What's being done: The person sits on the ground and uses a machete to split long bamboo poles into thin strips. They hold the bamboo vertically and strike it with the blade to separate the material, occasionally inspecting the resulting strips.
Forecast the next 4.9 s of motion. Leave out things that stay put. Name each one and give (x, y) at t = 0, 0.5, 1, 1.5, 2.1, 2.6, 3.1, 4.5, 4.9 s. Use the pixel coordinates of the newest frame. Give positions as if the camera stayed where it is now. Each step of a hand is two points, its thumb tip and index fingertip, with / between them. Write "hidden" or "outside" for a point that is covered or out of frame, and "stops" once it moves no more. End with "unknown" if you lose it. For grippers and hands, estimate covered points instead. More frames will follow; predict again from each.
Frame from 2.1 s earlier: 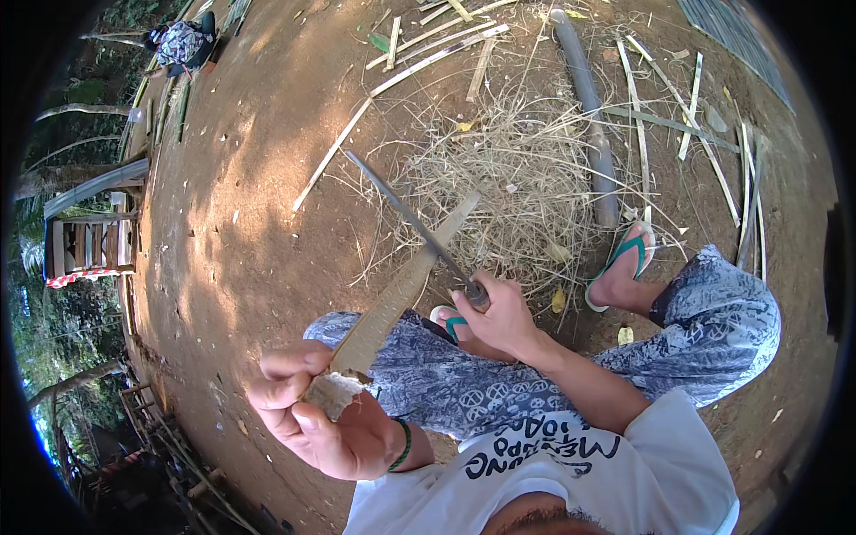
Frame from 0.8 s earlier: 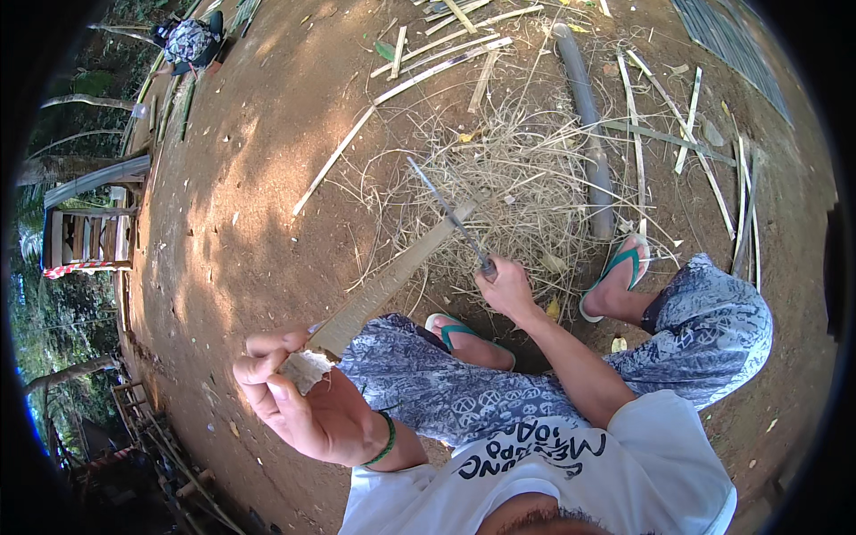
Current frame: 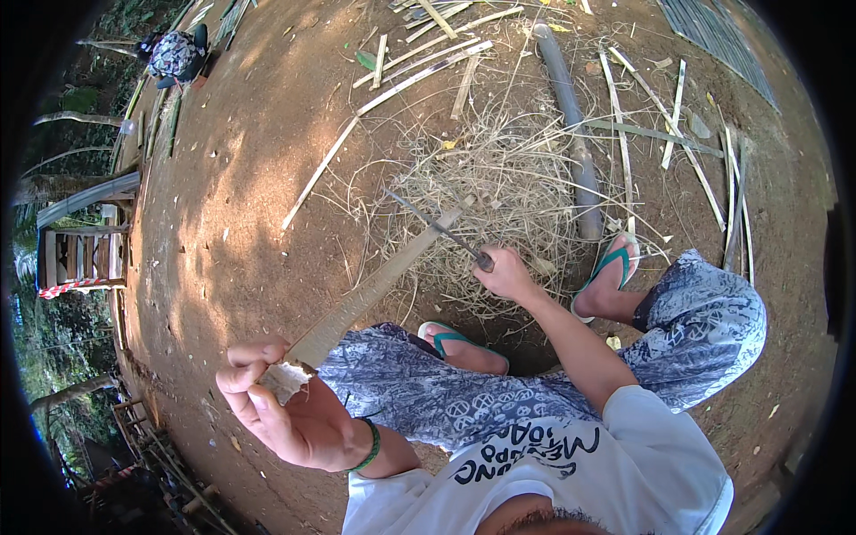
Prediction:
machete: (440, 229) (441, 212) (375, 284) (272, 302) (269, 279) (261, 376) (264, 325) (361, 312) (345, 260)
long flat bamboo strip: (388, 274) (399, 291) (390, 304) (381, 337) (405, 335) (413, 330) (418, 326) hidden (373, 400)
left hand: (245, 394)/(254, 364) (271, 404)/(281, 351) (262, 400)/(267, 380) (313, 388)/(308, 387) (359, 387)/(320, 372) (355, 386)/(324, 386) (362, 379)/(331, 384) unknown
right hand: (479, 267)/(484, 264) (458, 272)/(472, 276) (441, 344)/(456, 340) (430, 444)/(442, 398) (468, 475)/(468, 430) (423, 459)/(454, 402) (432, 439)/(460, 398) (454, 399)/(501, 382) (491, 359)/(502, 402)

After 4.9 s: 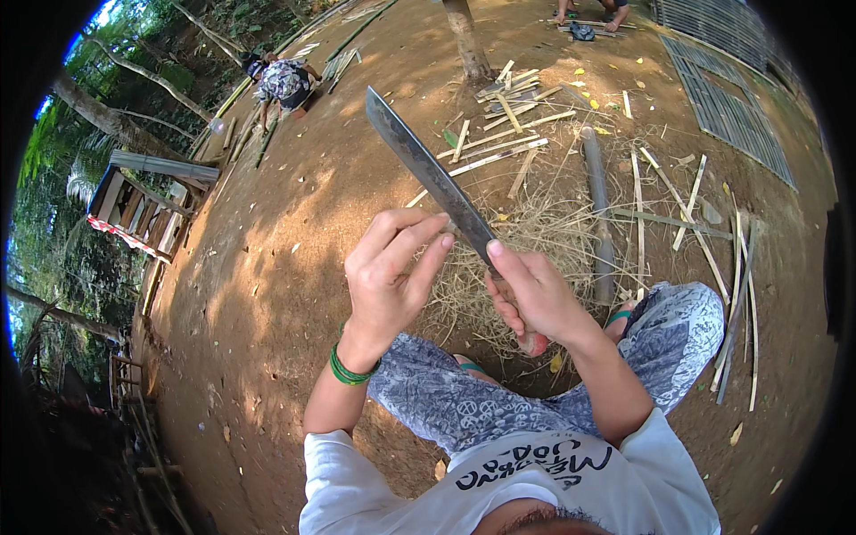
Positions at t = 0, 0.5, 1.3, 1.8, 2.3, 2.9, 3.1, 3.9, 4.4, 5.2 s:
machete: (448, 197) (483, 206) (444, 255) (445, 274) (495, 275) (477, 273) (501, 273) (516, 277) (470, 253) (512, 266)
long flat bamboo strip: (449, 230) (451, 227) (475, 257) (455, 268) (454, 260) (452, 253) (453, 252) (454, 259) (433, 237) (440, 232)
left hand: (440, 238)/(441, 219) (441, 245)/(440, 235) (426, 281)/(430, 274) (410, 300)/(411, 295) (396, 296)/(396, 287) (383, 292)/(376, 279) (386, 285)/(379, 271) (382, 299)/(380, 288) (364, 245)/(358, 237) (366, 238)/(361, 229)
right hand: (494, 246)/(500, 300) (512, 268)/(504, 312) (484, 304)/(500, 321) (486, 311)/(508, 325) (512, 299)/(527, 313) (494, 303)/(509, 314) (512, 304)/(521, 316) (536, 306)/(546, 310) (491, 291)/(501, 298) (530, 302)/(537, 306)

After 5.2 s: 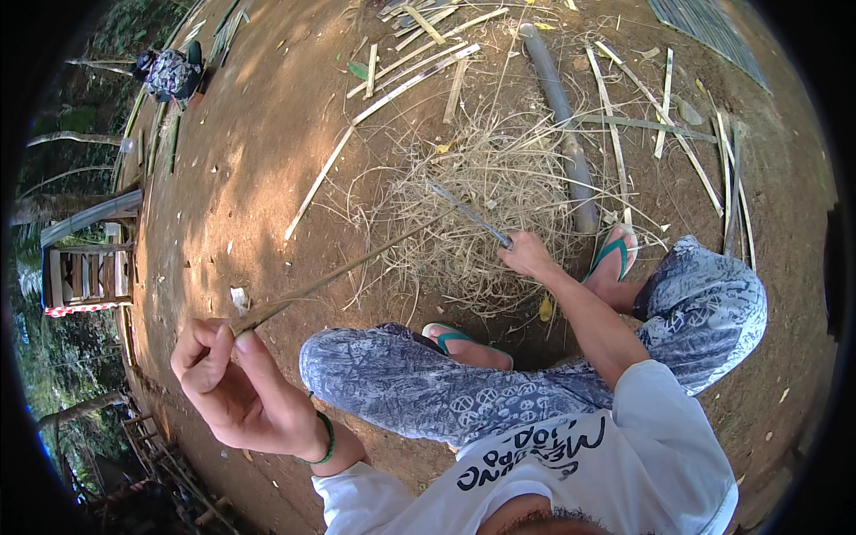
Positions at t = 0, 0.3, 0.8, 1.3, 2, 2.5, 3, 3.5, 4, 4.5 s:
machete: (469, 213) (468, 212) (480, 219) (457, 220) (444, 185) outside outside (456, 74) (502, 6) (494, 66)
long flat bamboo strip: (348, 266) (366, 275) (371, 283) (362, 281) (364, 338) (443, 177) (477, 85) (473, 127) (465, 167) (476, 198)
left hand: (235, 336)/(221, 329) (258, 356)/(245, 357) (268, 380)/(255, 380) (260, 376)/(247, 375) (310, 470)/(262, 518) (316, 340)/(317, 292) (499, 170)/(523, 159) (488, 194)/(501, 187) (463, 257)/(476, 270) (472, 281)/(491, 262)
right hand: (502, 253)/(511, 254) (508, 250)/(517, 248) (517, 247)/(525, 244) (500, 251)/(511, 252) (419, 212)/(425, 222) outside/(473, 9) outside/(537, 2) (555, 91)/(567, 70) (593, 55)/(605, 53) (581, 87)/(595, 78)

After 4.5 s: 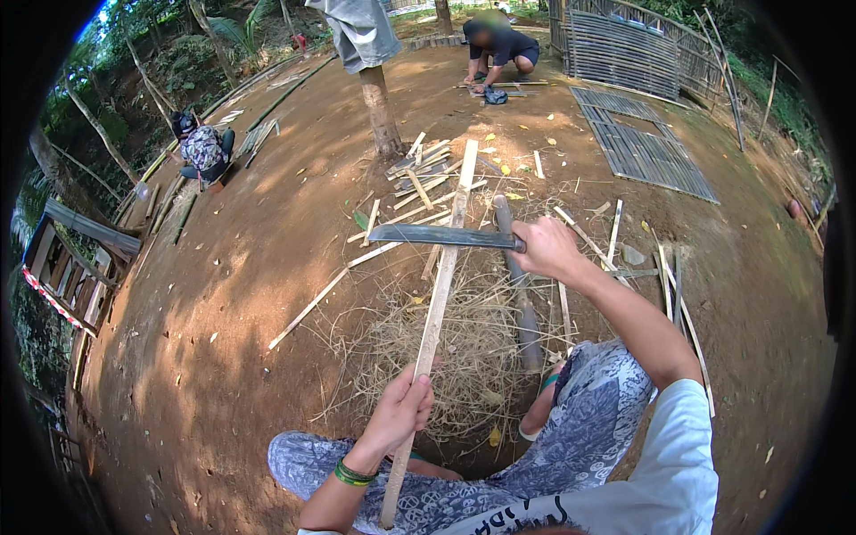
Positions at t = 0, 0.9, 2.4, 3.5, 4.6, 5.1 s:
machete: (457, 237) (479, 170) (441, 151) (407, 240) (420, 253) (462, 68)
long flat bamboo strip: (433, 324) (446, 321) (390, 229) (430, 263) (437, 279) (448, 289)
left hand: (426, 378)/(441, 369) (426, 361)/(463, 343) (374, 169)/(364, 156) (423, 252)/(442, 268) (433, 298)/(445, 316) (438, 309)/(450, 328)
right hand: (514, 250)/(525, 243) (465, 229)/(475, 232) (443, 252)/(440, 240) (471, 250)/(485, 246) (480, 226)/(485, 218) (508, 108)/(516, 106)

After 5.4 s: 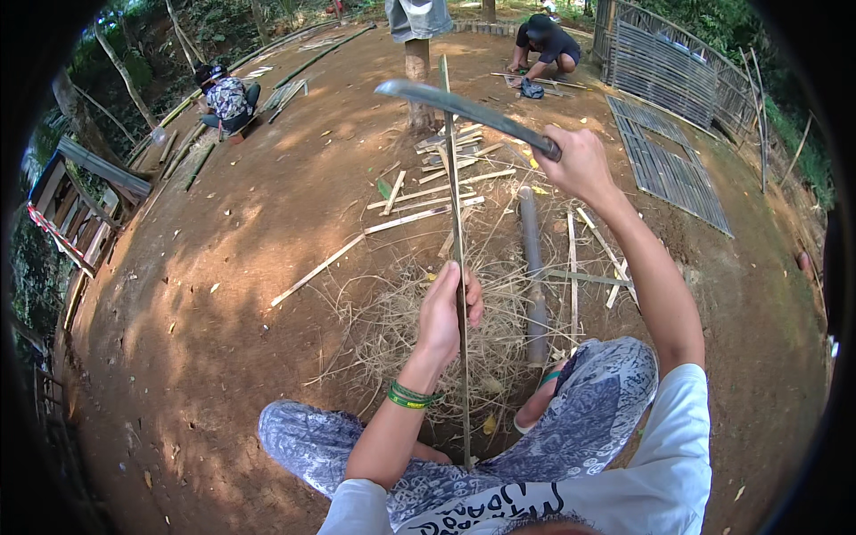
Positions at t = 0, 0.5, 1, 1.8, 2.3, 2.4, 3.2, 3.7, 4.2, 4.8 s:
machete: (481, 114) (446, 171) (431, 190) (440, 96) (461, 87) (437, 188) (424, 129) (439, 78) (457, 58) (408, 205)
long flat bamboo strip: (460, 261) (469, 259) (457, 252) (454, 257) (435, 259) (438, 255) (452, 255) (460, 262) (429, 255) (439, 260)
left hand: (451, 264)/(468, 284) (448, 263)/(478, 296) (444, 256)/(473, 290) (442, 250)/(466, 285) (417, 241)/(454, 255) (423, 234)/(455, 247) (455, 249)/(475, 267) (464, 258)/(481, 276) (415, 237)/(446, 256) (429, 235)/(453, 263)
right hand: (543, 149)/(549, 150) (514, 183)/(523, 171) (500, 162)/(507, 151) (513, 97)/(520, 89) (526, 121)/(532, 118) (509, 184)/(516, 176) (502, 137)/(509, 127) (510, 95)/(521, 88) (519, 108)/(527, 108) (489, 199)/(495, 185)

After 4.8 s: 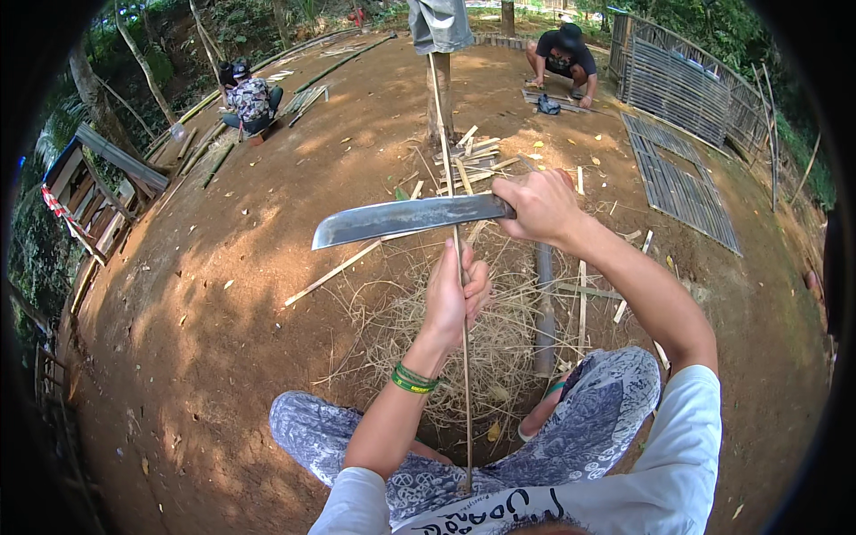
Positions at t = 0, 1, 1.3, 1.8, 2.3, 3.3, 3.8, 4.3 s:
machete: (431, 213) (452, 130) (460, 100) (555, 49) (476, 123) (425, 180) (469, 222) (395, 328)
long flat bamboo strip: (459, 265) (470, 272) (471, 274) (413, 263) (422, 221) (413, 247) (429, 263) (415, 333)
left hand: (450, 241)/(471, 268) (457, 260)/(477, 287) (460, 264)/(479, 290) (399, 232)/(420, 255) (415, 198)/(425, 210) (392, 140)/(371, 120) (377, 248)/(331, 212) (398, 362)/(375, 355)
right hand: (506, 211)/(512, 198) (518, 142)/(524, 133) (524, 110)/(531, 103) (565, 99)/(577, 111) (472, 197)/(475, 200) (418, 263)/(421, 266) (468, 293)/(436, 302) (431, 382)/(430, 388)

